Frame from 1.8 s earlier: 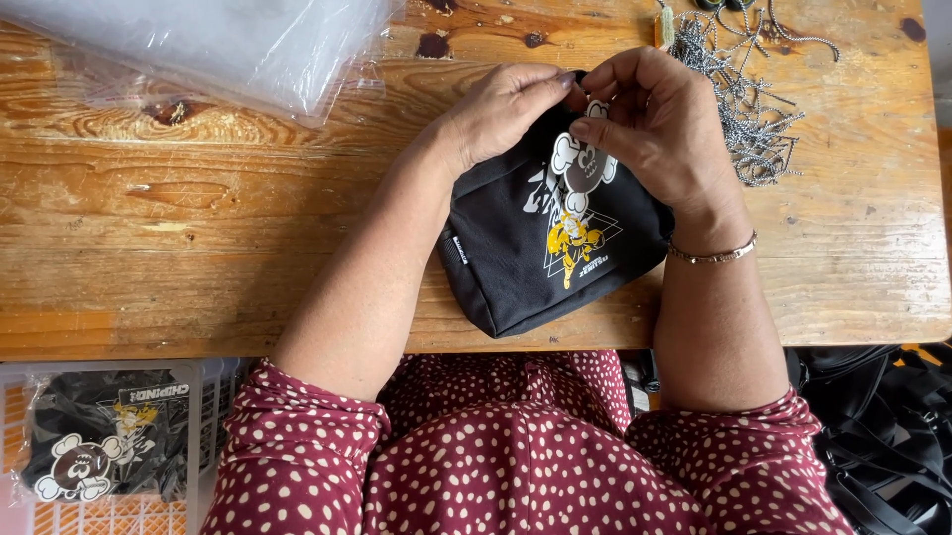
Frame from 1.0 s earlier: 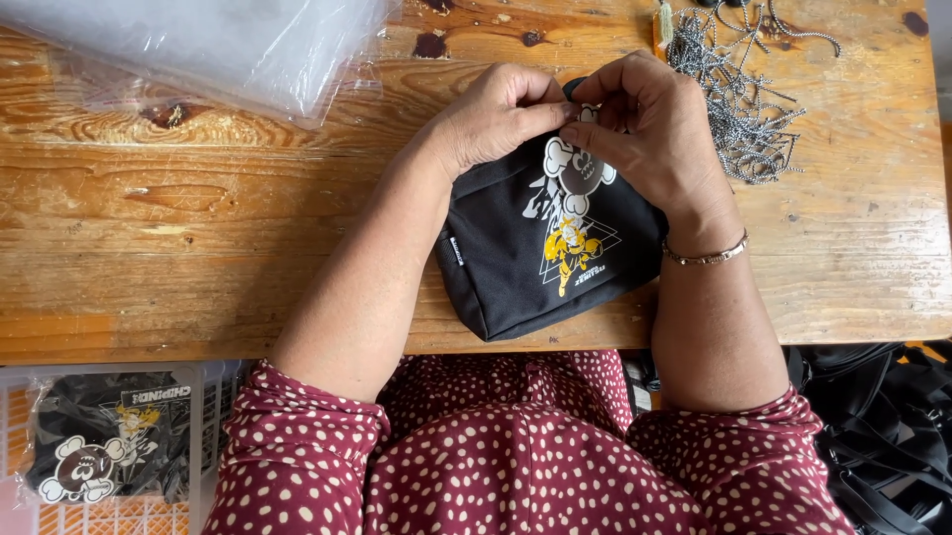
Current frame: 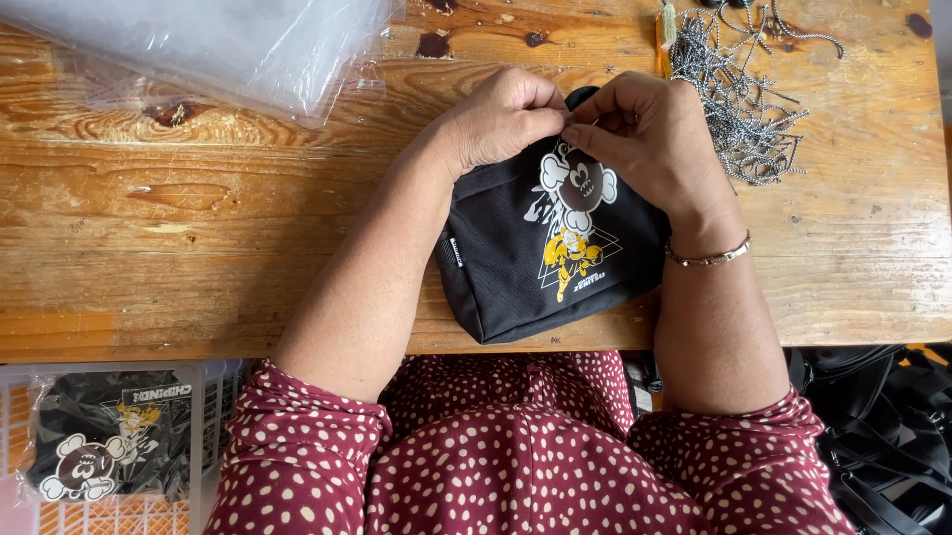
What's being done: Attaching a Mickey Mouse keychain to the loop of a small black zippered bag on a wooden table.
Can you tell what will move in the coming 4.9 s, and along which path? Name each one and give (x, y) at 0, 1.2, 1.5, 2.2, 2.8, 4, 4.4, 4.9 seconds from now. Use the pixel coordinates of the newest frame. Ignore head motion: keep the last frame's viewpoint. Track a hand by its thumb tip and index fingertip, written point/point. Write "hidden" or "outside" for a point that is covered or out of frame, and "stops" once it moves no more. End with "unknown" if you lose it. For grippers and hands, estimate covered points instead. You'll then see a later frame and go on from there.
Mickey Mouse keychain with ball chain: (580, 184) (588, 188) (591, 191) (588, 190) (589, 191) (598, 165) (591, 171) (592, 175)
left hand: (561, 124)/(556, 138) (581, 154)/(574, 142) (577, 179)/(562, 152) (564, 157)/(575, 148) (580, 224)/(548, 159) (588, 139)/(575, 129) (585, 128)/(589, 111) (587, 135)/(576, 91)
right hand: (564, 133)/(578, 125) (583, 135)/(591, 132) (585, 136)/(588, 131) (594, 154)/(581, 136) (597, 168)/(578, 139) (587, 110)/(590, 112) (588, 109)/(593, 101) (586, 120)/(588, 110)

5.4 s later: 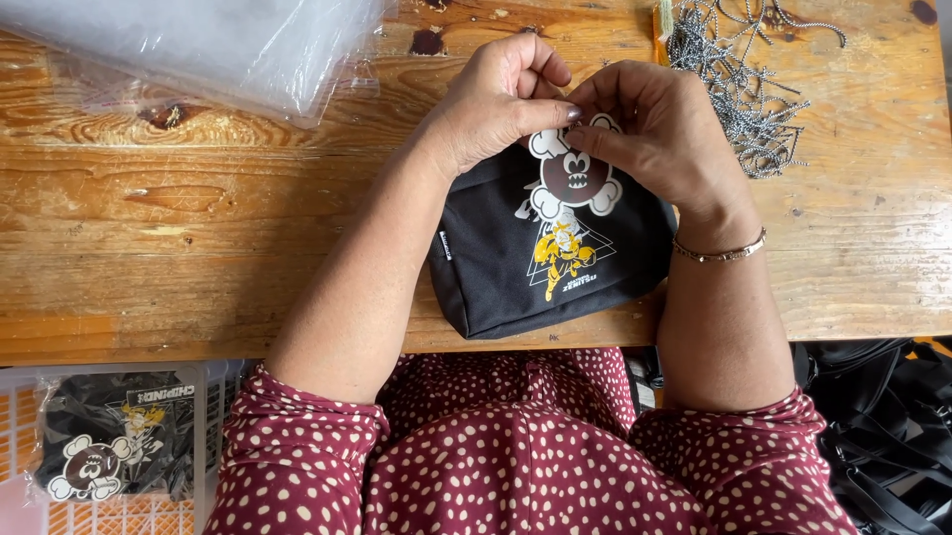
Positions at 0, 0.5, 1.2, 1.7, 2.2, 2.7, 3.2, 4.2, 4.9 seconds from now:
Mickey Mouse keychain with ball chain: (576, 169) (585, 170) (580, 173) (587, 159) (589, 157) (596, 163) (587, 155) (590, 164) (593, 156)
left hand: (578, 116)/(566, 85) (586, 114)/(569, 80) (557, 105)/(564, 79) (559, 101)/(576, 80) (578, 99)/(580, 79) (568, 106)/(580, 86) (567, 108)/(576, 94) (558, 123)/(579, 108) (576, 83)/(586, 70)
right hand: (567, 140)/(571, 112) (587, 117)/(593, 121) (598, 126)/(585, 122) (595, 114)/(583, 107) (601, 106)/(598, 100) (601, 88)/(598, 91) (638, 74)/(630, 77) (605, 87)/(594, 82) (613, 92)/(586, 85)

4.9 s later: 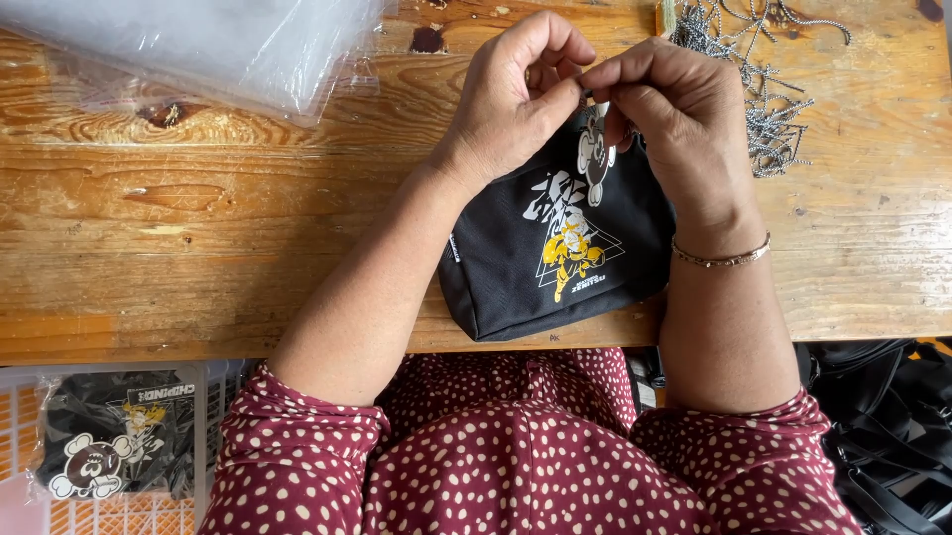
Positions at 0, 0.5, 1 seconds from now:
left hand: (576, 80)/(586, 67) (587, 80)/(585, 67) (563, 83)/(567, 41)
right hand: (613, 90)/(587, 83) (634, 89)/(592, 65) (572, 102)/(580, 102)

